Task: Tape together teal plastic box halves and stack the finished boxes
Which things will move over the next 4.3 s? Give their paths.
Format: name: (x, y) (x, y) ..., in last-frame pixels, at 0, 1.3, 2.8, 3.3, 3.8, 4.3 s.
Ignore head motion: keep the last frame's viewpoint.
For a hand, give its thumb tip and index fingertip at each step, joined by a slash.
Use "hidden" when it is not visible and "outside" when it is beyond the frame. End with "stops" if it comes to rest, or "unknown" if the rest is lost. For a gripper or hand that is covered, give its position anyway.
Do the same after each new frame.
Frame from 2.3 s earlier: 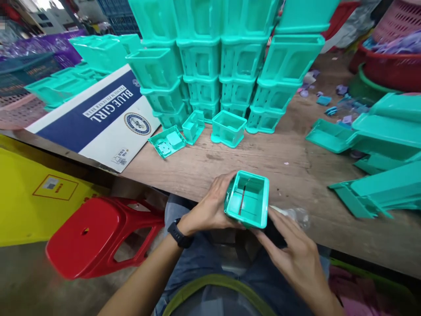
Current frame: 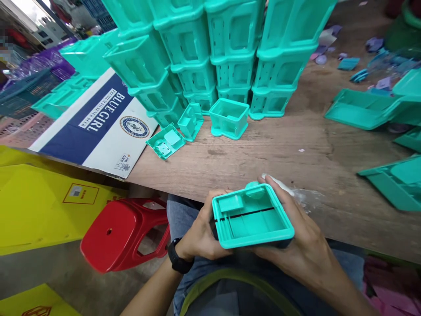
teal plastic box: (253, 216) (264, 207) (274, 209) (274, 208) (286, 226) (293, 221)
white tube in clear plastic wrap: (287, 190) (287, 193) (289, 177) (293, 176) (290, 167) hidden
left hand: (245, 254)/(231, 195) (264, 243)/(272, 179) (287, 235)/(269, 195) (285, 225)/(278, 191) (284, 256)/(248, 200) (301, 270)/(263, 188)
right hand: (246, 238)/(266, 180) (252, 221)/(270, 240) (295, 188)/(268, 183) (288, 194)/(263, 182) (404, 192)/(300, 167) (390, 189)/(286, 188)

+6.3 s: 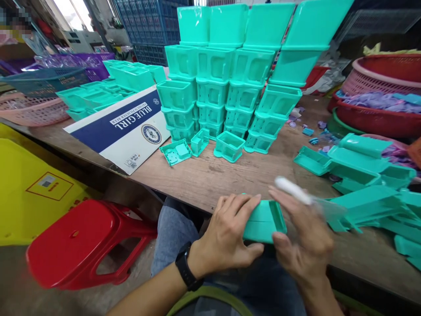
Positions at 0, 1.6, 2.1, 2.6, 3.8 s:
teal plastic box: (263, 221) (235, 196) (248, 174) (257, 158) (232, 143)
teal plastic box: (229, 147) (229, 147) (229, 147) (229, 147) (199, 142)
teal box half with inner compartment: (200, 142) (200, 142) (200, 142) (194, 158) (184, 173)
white tube in clear plastic wrap: (299, 193) hidden hidden hidden (212, 133)
left hand: (257, 240)/(262, 199) (231, 219)/(220, 187) (209, 161)/(208, 146) (193, 173)/(193, 165) (181, 173)/(181, 169)

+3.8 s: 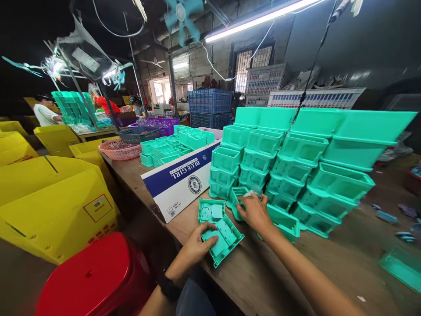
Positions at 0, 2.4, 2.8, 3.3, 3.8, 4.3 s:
teal box half with inner compartment: (222, 239) hidden (282, 286) (277, 280) (279, 296) (277, 295)
white tube in clear plastic wrap: (253, 195) outside outside outside hidden hidden
right hand: (238, 202)/(237, 204) outside outside outside outside/(303, 274) outside/(300, 278)

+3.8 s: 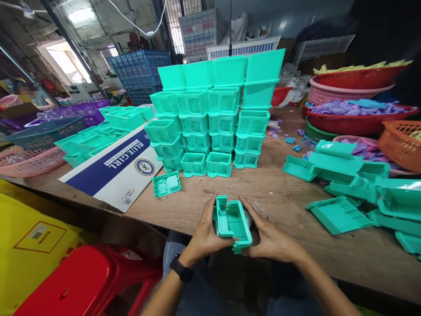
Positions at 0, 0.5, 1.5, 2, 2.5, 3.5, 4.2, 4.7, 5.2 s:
teal box half with inner compartment: (223, 217) (220, 218) (221, 219) (221, 219) (221, 218) (221, 222) (233, 224) (238, 226) (241, 225)
plain teal box half: (241, 224) (241, 223) (237, 220) (238, 219) (238, 219) (238, 224) (241, 239) (247, 245) (250, 245)
white tube in clear plastic wrap: hidden hidden (246, 220) (246, 220) (246, 220) (247, 234) (257, 219) (241, 213) (240, 214)
left hand: (239, 242)/(218, 194) (235, 246)/(216, 194) (236, 249)/(216, 198) (238, 248)/(216, 198) (240, 249)/(217, 198) (248, 262)/(222, 202) (238, 261)/(225, 217) (244, 262)/(229, 221) (239, 255)/(233, 224)
right hand: (244, 249)/(239, 197) (240, 249)/(238, 200) (236, 247)/(238, 195) (236, 247)/(236, 195) (237, 245)/(237, 194) (230, 253)/(243, 205) (249, 248)/(245, 210) (241, 259)/(240, 217) (275, 213)/(251, 215)

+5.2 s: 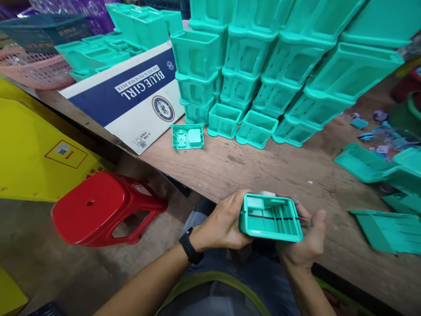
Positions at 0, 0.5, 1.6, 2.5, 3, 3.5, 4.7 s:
teal box half with inner compartment: (270, 207) (269, 207) (303, 230) (316, 263) (315, 273) (317, 257) (295, 213)
plain teal box half: (272, 227) (270, 227) (308, 259) (300, 276) outside (320, 296) (296, 240)
white tube in clear plastic wrap: (268, 194) (270, 194) (318, 213) (365, 250) (307, 234) (322, 232) (349, 205)
left hand: (258, 234)/(260, 203) (261, 240)/(254, 194) (294, 278)/(292, 210) (307, 286)/(296, 234) outside/(272, 247) outside/(278, 218) (294, 249)/(283, 206)
right hand: (326, 210)/(281, 199) (325, 212)/(282, 199) (392, 251)/(312, 219) (384, 291)/(320, 236) outside/(327, 241) outside/(337, 238) (349, 218)/(290, 187)

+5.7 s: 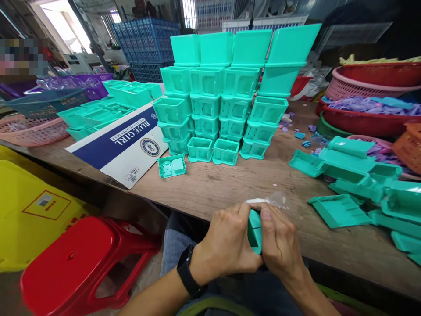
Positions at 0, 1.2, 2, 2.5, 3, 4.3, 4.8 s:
teal box half with inner compartment: (255, 219) (272, 220) (266, 211) (256, 208) (246, 205) (239, 202) (236, 192)
plain teal box half: (255, 240) (275, 233) (266, 227) (254, 224) (242, 221) (233, 215) (241, 207)
white tube in clear plastic wrap: (264, 201) (253, 206) hidden hidden hidden (252, 187) (278, 180)
left hand: (259, 246)/(257, 221) (272, 237)/(267, 210) (271, 248)/(261, 210) unknown
right hand: (263, 212)/(246, 214) (282, 202)/(260, 203) unknown

